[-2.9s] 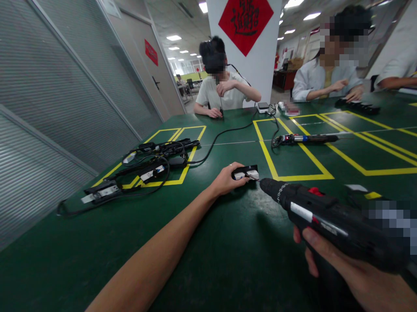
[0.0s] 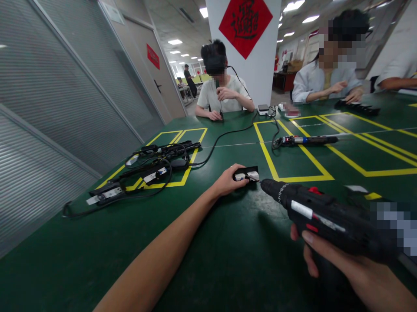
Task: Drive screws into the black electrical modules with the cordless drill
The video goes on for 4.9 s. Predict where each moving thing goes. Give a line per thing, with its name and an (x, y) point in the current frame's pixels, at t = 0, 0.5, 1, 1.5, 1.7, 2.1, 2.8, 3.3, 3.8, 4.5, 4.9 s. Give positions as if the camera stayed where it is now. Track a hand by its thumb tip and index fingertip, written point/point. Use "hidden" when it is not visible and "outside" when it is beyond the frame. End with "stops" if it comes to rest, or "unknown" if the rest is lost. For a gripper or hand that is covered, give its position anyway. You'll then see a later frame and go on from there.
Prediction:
right hand: (306, 229)/(293, 229) (306, 231)/(307, 259) (299, 233)/(300, 245) (306, 230)/(303, 244) (304, 230)/(304, 246) (307, 231)/(304, 246) (304, 229)/(302, 241) (303, 228)/(299, 233) (301, 231)/(295, 232) (306, 227)/(301, 239) (303, 230)/(303, 249)

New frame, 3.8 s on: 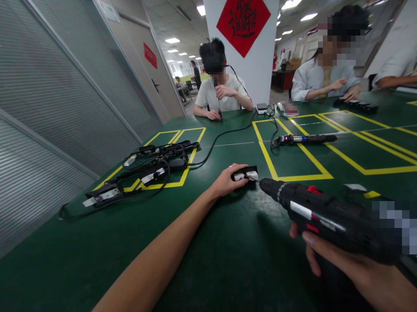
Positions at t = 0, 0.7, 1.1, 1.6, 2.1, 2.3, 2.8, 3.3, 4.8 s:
right hand: (300, 231)/(294, 232) (305, 228)/(301, 239) (303, 230)/(303, 249) (302, 228)/(298, 238) (295, 224)/(290, 228) (296, 224)/(291, 230) (303, 227)/(302, 245) (303, 229)/(299, 244) (308, 232)/(300, 243)

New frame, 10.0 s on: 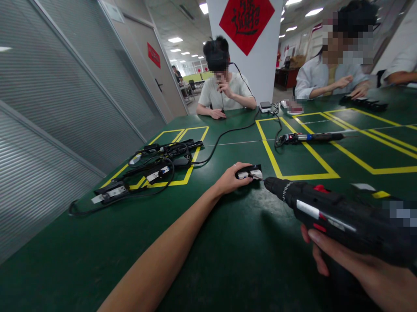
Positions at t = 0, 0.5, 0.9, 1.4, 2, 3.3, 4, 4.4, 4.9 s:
right hand: (312, 231)/(314, 251) (311, 228)/(306, 241) (314, 233)/(307, 248) (314, 235)/(306, 249) (315, 237)/(325, 271) (312, 231)/(299, 234) (314, 234)/(308, 250) (304, 227)/(301, 236) (314, 236)/(314, 261)

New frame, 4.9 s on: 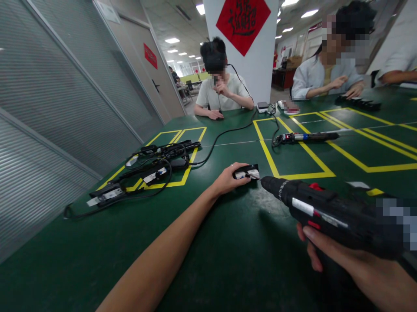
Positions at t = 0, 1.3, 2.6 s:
right hand: (310, 233)/(310, 259) (309, 232)/(302, 246) (309, 234)/(310, 258)

